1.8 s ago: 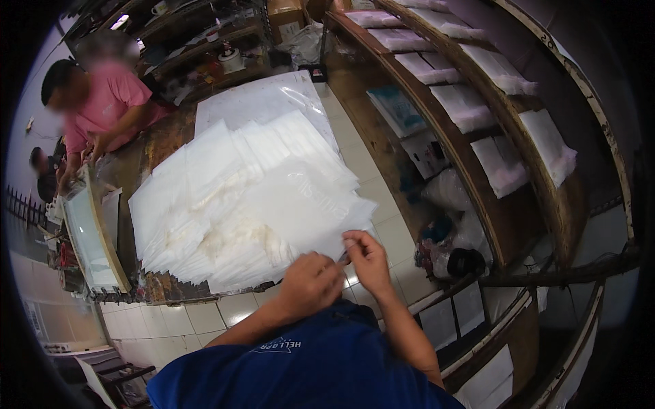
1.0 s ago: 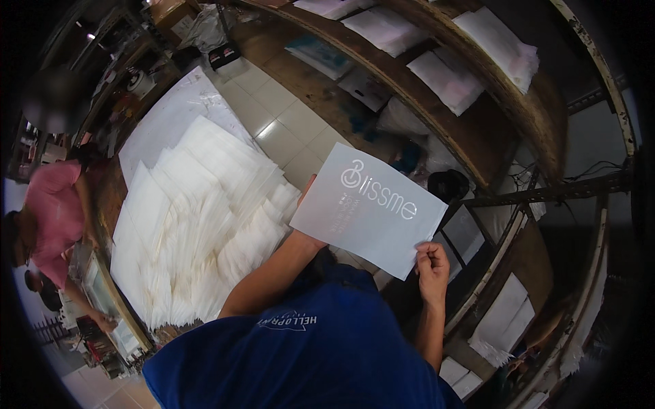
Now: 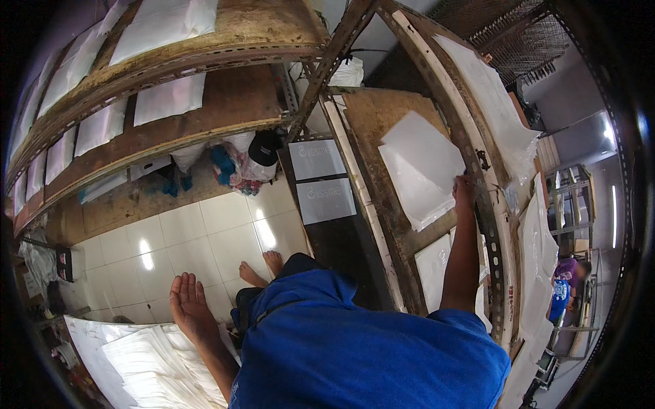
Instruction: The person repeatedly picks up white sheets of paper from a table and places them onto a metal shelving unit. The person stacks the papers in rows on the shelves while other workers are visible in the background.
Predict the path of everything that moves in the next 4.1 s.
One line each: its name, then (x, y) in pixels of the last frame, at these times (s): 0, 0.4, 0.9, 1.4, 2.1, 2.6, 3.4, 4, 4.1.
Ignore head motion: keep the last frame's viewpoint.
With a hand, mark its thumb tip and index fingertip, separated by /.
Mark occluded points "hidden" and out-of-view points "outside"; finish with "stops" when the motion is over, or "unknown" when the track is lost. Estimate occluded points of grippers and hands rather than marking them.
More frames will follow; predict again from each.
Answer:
white printed plastic sheet: (425, 151) (450, 170) hidden hidden hidden hidden hidden hidden hidden
white printed plastic sheet: hidden hidden hidden hidden (126, 382) (162, 344) (182, 272) stops
left hand: (169, 295)/(178, 276) (172, 298)/(180, 284) (182, 317)/(187, 307) (135, 385)/(135, 390) (143, 384)/(143, 384) (203, 331)/(196, 326) (158, 301)/(157, 276) (167, 313)/(162, 292) (167, 316)/(162, 296)
right hand: (456, 177)/(457, 177) (466, 187)/(465, 191) (446, 140)/(447, 141) (282, 129)/(280, 125) (195, 266)/(187, 259) (171, 300)/(166, 301) (228, 226)/(223, 224) (233, 220)/(228, 219) (232, 220)/(227, 218)

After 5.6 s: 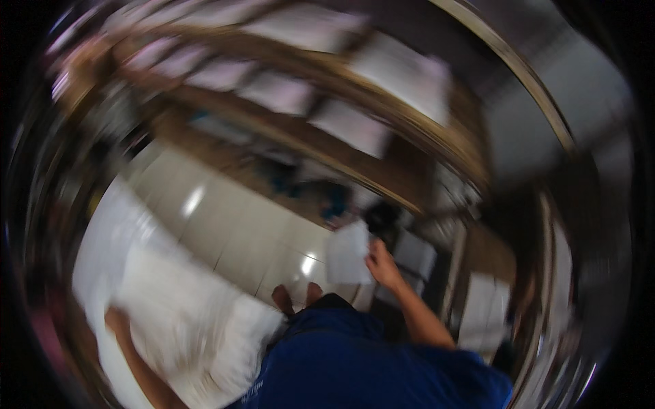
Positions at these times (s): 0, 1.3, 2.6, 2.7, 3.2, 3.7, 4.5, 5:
white printed plastic sheet: (349, 254) (470, 311) hidden hidden hidden hidden hidden hidden
white printed plastic sheet: (113, 286) (288, 237) (297, 208) (295, 204) (271, 199) (247, 192) (244, 181) (235, 191)
left hand: (120, 309)/(119, 312) (266, 243)/(267, 242) (246, 255)/(235, 256) (245, 263)/(235, 265) (196, 284)/(190, 289) (160, 311)/(157, 316) (153, 302)/(149, 308) (119, 283)/(118, 287)
right hand: (368, 258)/(371, 244) (476, 342)/(482, 343) (316, 201)/(310, 197) (306, 199)/(300, 195) (276, 194)/(272, 191) (255, 186)/(250, 183) (256, 179)/(252, 177) (247, 182)/(239, 178)

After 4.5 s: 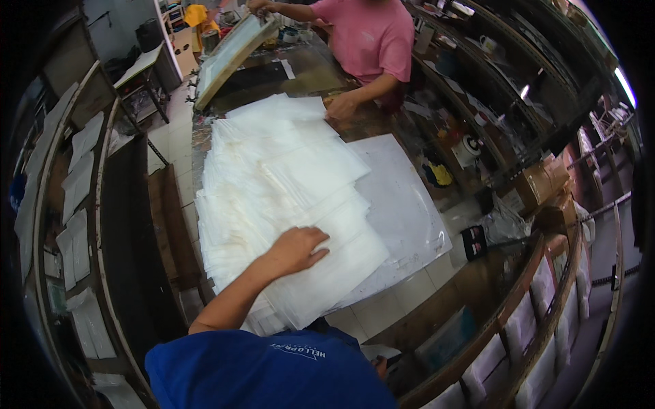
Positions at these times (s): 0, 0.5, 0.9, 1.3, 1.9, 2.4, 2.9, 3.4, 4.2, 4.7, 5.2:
white printed plastic sheet: (379, 354) (373, 349) (386, 372) outside hidden hidden hidden hidden hidden hidden hidden
white printed plastic sheet: hidden (357, 177) (368, 170) (407, 217) (407, 357) (396, 394) outside outside (399, 398) outside outside
left hand: (325, 251)/(324, 240) (363, 205)/(361, 200) (351, 189)/(350, 185) (397, 241)/(404, 235) (413, 361)/(421, 357) (394, 401)/(403, 401) outside (395, 384)/(405, 390) (393, 363)/(401, 367) (363, 213)/(362, 201) (325, 166)/(326, 160)
right hand: (374, 361)/(378, 358) (375, 359)/(384, 353) (382, 377)/(400, 373) outside unknown

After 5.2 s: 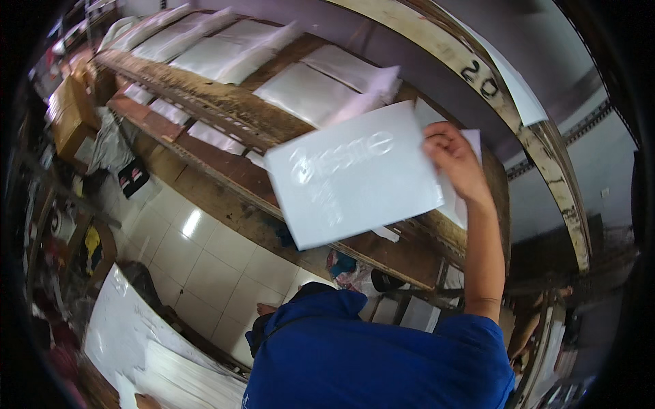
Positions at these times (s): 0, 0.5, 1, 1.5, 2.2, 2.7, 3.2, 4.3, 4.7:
white printed plastic sheet: (353, 174) (435, 184) (425, 177) (425, 177) (425, 177) hidden hidden hidden hidden
white printed plastic sheet: hidden (116, 313) (164, 302) (219, 277) (362, 76) hidden hidden hidden hidden
white printed plastic sheet: hidden hidden hidden hidden hidden hidden hidden (131, 356) (135, 324)
left hand: (140, 389)/(136, 388) (128, 334)/(125, 330) (164, 316)/(158, 305) (224, 302)/(213, 291) (183, 330)/(177, 326) (179, 315)/(172, 313) (150, 353)/(146, 357) (144, 351)/(145, 352) (133, 322)/(129, 305)
right hand: (426, 149)/(425, 137) (478, 193)/(481, 191) (416, 175)/(419, 157) (205, 285)/(205, 279) (398, 79)/(402, 76) (411, 75)/(417, 70) (161, 96)/(156, 93) (142, 338)/(140, 339) (117, 285)/(113, 286)

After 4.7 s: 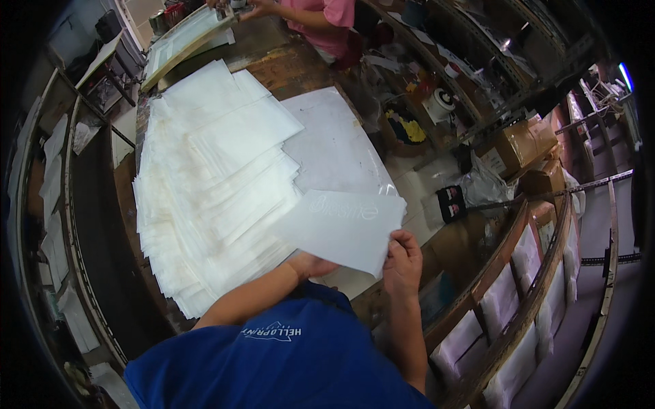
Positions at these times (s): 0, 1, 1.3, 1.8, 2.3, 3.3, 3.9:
white printed plastic sheet: (343, 229) (368, 229) (372, 231) (438, 292) outside hidden hidden
white printed plastic sheet: hidden hidden hidden hidden hidden (274, 89) (315, 158)
left hand: (345, 227)/(364, 228) (338, 192)/(362, 195) (345, 193)/(370, 197) (342, 194)/(352, 202) (361, 196)/(366, 205) (299, 163)/(298, 151) (310, 186)/(305, 185)
right hand: (392, 241)/(393, 234) (405, 274)/(405, 270) (407, 280)/(407, 274) (454, 319)/(458, 312) outside (487, 363)/(499, 359) (362, 257)/(375, 234)

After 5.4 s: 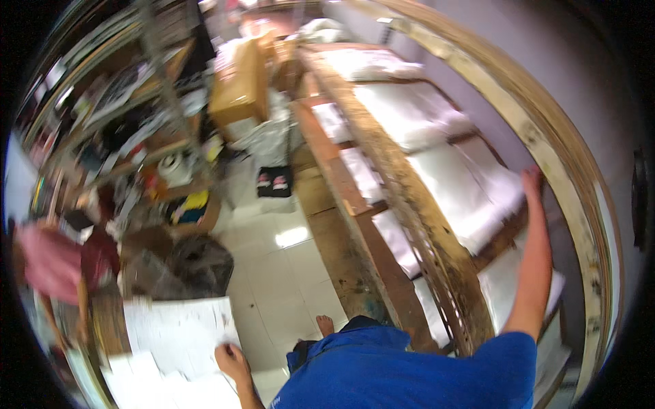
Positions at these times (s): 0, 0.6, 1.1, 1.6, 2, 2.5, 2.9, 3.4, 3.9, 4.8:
white printed plastic sheet: hidden hidden hidden (119, 363) (150, 370) (172, 351) (198, 327) (201, 300) (211, 258) (456, 184)
left hand: (231, 348)/(230, 349) (236, 341)/(235, 341) (214, 359)/(212, 355) (165, 381)/(155, 382) (156, 380)/(156, 379) (216, 345)/(209, 344) (208, 329)/(213, 312) (186, 318)/(189, 302) (187, 304)/(197, 288) (193, 288)/(202, 279)
right hand: (520, 169)/(524, 166) (267, 206)/(257, 199) (295, 279)/(298, 279) (295, 279)/(302, 281) (282, 282)/(284, 283) (217, 337)/(210, 335) (215, 291)/(211, 291) (252, 270)/(250, 271) (268, 243)/(261, 235) (496, 215)/(501, 213)

